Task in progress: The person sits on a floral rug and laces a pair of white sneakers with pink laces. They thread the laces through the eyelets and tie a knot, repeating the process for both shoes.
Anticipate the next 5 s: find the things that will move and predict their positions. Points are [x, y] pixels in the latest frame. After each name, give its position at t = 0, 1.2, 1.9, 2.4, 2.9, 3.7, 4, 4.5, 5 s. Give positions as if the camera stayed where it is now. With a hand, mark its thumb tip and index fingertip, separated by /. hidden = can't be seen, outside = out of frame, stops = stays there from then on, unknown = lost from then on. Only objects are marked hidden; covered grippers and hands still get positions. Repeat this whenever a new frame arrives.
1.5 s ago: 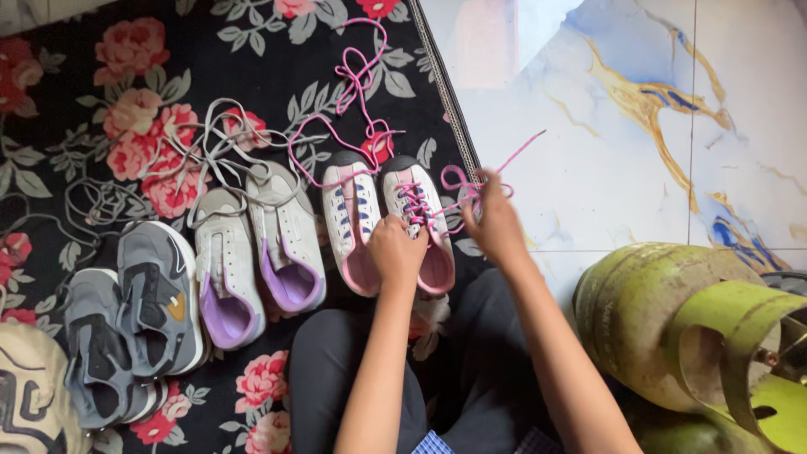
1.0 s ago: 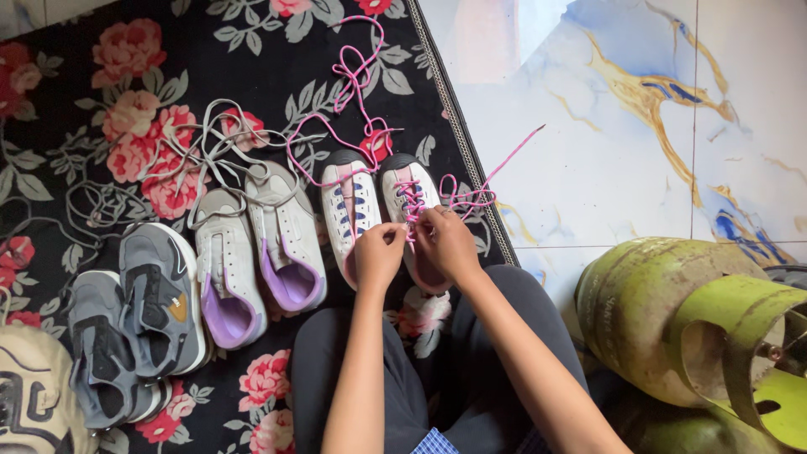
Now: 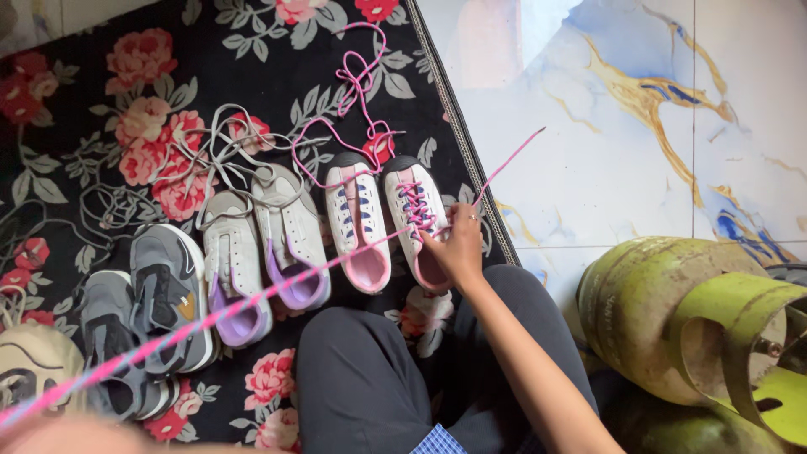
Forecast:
pink shoelace: [410, 227] [423, 214] [438, 210] [486, 174] [440, 213] [428, 214] [427, 213] [421, 217] [429, 269]
left hand: [0, 365]/outside [432, 222]/[427, 224] [439, 218]/[431, 213] [457, 151]/[457, 157] [398, 232]/[397, 227] [410, 238]/[396, 222] [411, 240]/[400, 223] [390, 237]/[389, 224] [309, 448]/outside
right hand: [420, 232]/[450, 213] [443, 220]/[442, 220] [484, 165]/[478, 162] [422, 232]/[421, 208] [470, 147]/[467, 152] [419, 240]/[417, 235] [416, 238]/[419, 237] [412, 256]/[413, 235] [422, 265]/[426, 234]

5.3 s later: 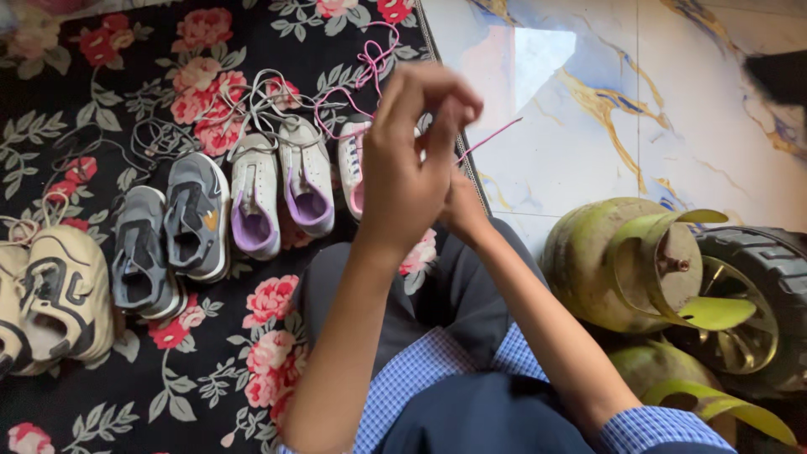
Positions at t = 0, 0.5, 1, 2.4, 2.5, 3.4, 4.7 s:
pink shoelace: [485, 139] [447, 195] [421, 163] stops
pink shoelace: [366, 81] [366, 81] [366, 81] [379, 103] [379, 100] [318, 80] [309, 156]
white sneaker with pink lining: [354, 166] [354, 166] [354, 166] [382, 178] [382, 174] stops
left hand: [466, 92]/[471, 95] [393, 231]/[395, 224] [383, 225]/[381, 219] [377, 161]/[376, 146] [375, 158]/[375, 148] [233, 117]/[218, 73] [258, 127]/[279, 135]
right hand: [418, 197]/[428, 158] [466, 214]/[461, 204] [435, 185]/[435, 163] [401, 157]/[398, 150] [396, 155]/[398, 153] outside [413, 168]/[414, 151]

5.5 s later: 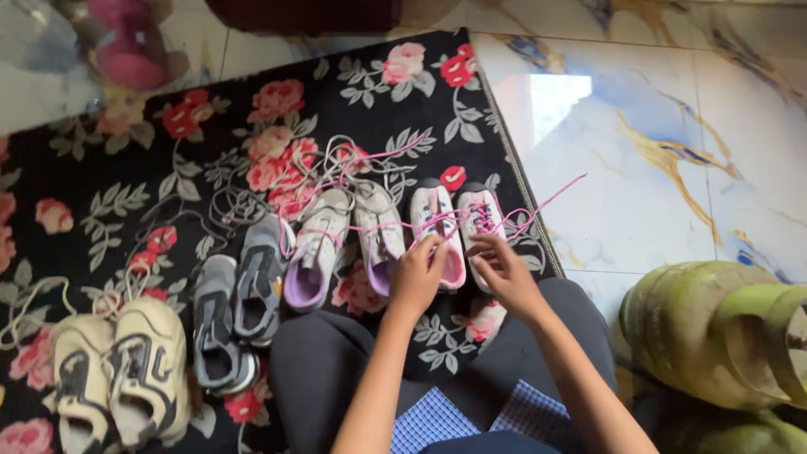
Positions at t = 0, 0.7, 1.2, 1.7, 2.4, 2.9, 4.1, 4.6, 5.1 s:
pink shoelace: [372, 227] [386, 226] [358, 222] [365, 196] [375, 200] stops
white sneaker with pink lining: [436, 233] [436, 233] [436, 233] [418, 228] [431, 237] stops
left hand: [445, 244]/[443, 244] [412, 276]/[413, 267] [406, 218]/[404, 218] [407, 196]/[405, 198] [423, 209]/[422, 207] stops
right hand: [474, 262]/[472, 240] [491, 279]/[487, 269] [451, 231]/[443, 203] [439, 179]/[435, 160] [441, 209]/[441, 202] stops

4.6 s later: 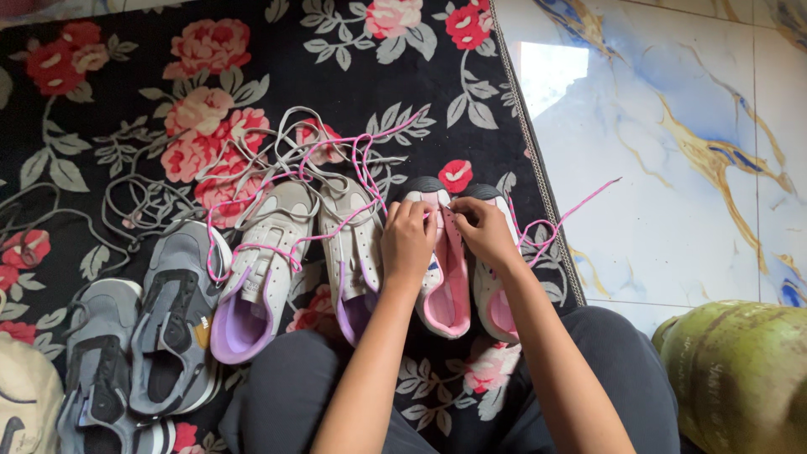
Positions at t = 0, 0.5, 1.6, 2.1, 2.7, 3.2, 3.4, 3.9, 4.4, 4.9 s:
pink shoelace: [358, 199] [359, 200] [357, 195] [353, 200] [356, 202] [441, 207] [381, 191] [372, 193] [385, 189] [375, 188]
left hand: [433, 213]/[429, 214] [433, 215]/[428, 215] [401, 207]/[396, 208] [409, 212]/[404, 211] [417, 214]/[407, 209] [412, 222]/[409, 210] [417, 204]/[410, 199] [416, 205]/[400, 218] [411, 206]/[394, 186] [438, 193]/[442, 181]
right hand: [456, 218]/[453, 205] [456, 218]/[452, 207] [452, 220]/[452, 199] [432, 218]/[428, 209] [445, 213]/[447, 203] [749, 147]/[766, 136] [484, 193]/[485, 174] [442, 217]/[440, 206] [462, 220]/[458, 208] [426, 222]/[432, 191]

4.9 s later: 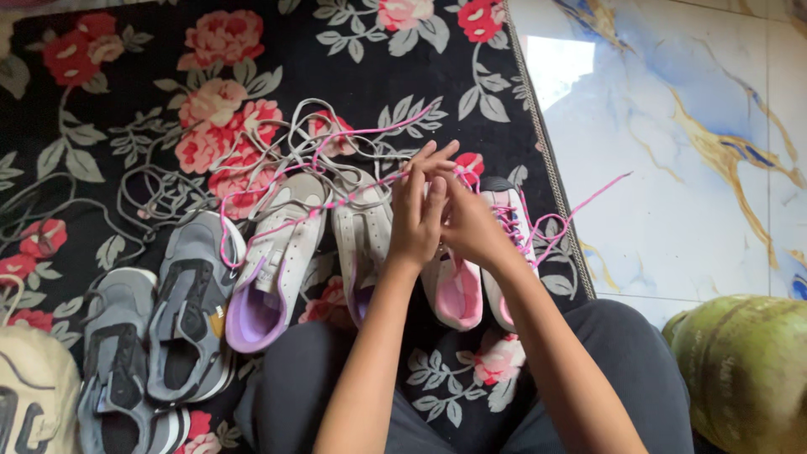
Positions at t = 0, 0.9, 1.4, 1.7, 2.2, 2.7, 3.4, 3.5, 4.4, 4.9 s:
pink shoelace: [376, 184] [428, 163] [453, 211] [442, 206] [436, 213] [438, 206] [428, 202] stops
left hand: [440, 188]/[443, 175] [428, 215]/[436, 213] [423, 186]/[438, 208] [442, 224]/[440, 192] [418, 199]/[419, 182] [439, 211]/[430, 210] [442, 210]/[442, 195] [441, 213]/[434, 204] [440, 207]/[446, 194] [437, 207]/[432, 192]
right hand: [427, 217]/[432, 186] [513, 150]/[502, 159] [419, 256]/[413, 246] [409, 308]/[408, 302] [450, 227]/[457, 219] [445, 229]/[462, 215] [464, 224]/[455, 210] [465, 224]/[455, 210] [464, 209]/[452, 204] [452, 205]/[453, 207]

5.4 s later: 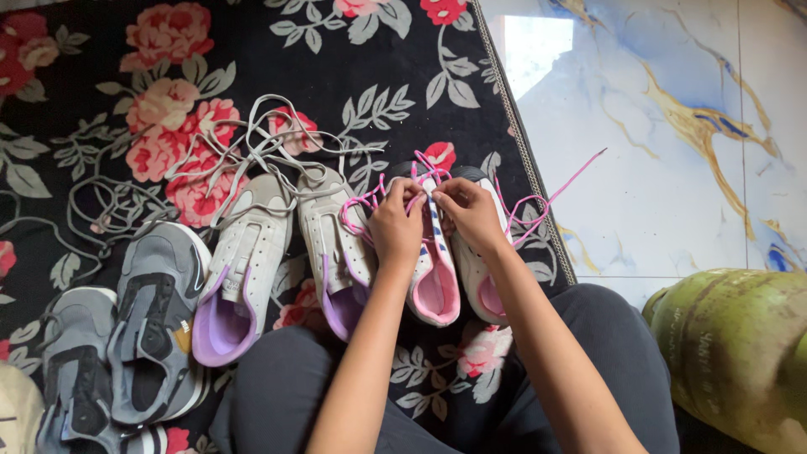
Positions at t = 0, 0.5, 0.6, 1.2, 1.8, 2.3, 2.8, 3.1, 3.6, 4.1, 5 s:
pink shoelace: [416, 189] [417, 188] [417, 187] [417, 187] [417, 186] [414, 190] [416, 186] [425, 191] [413, 202] [441, 184] [485, 203]
left hand: [422, 194]/[414, 190] [429, 198]/[424, 196] [429, 198]/[425, 197] [423, 203]/[423, 199] [423, 204]/[423, 198] [417, 204]/[415, 201] [422, 203]/[420, 197] [395, 196]/[394, 182] [380, 209]/[393, 194] [400, 181]/[390, 182] [381, 185]/[379, 174]
right hand: [434, 196]/[434, 196] [441, 204]/[436, 196] [442, 203]/[436, 197] [445, 204]/[436, 197] [443, 202]/[436, 197] [428, 229]/[426, 220] [434, 199]/[433, 195] [511, 148]/[494, 148] [437, 202]/[436, 181] [507, 147]/[510, 151] [586, 197]/[572, 200]

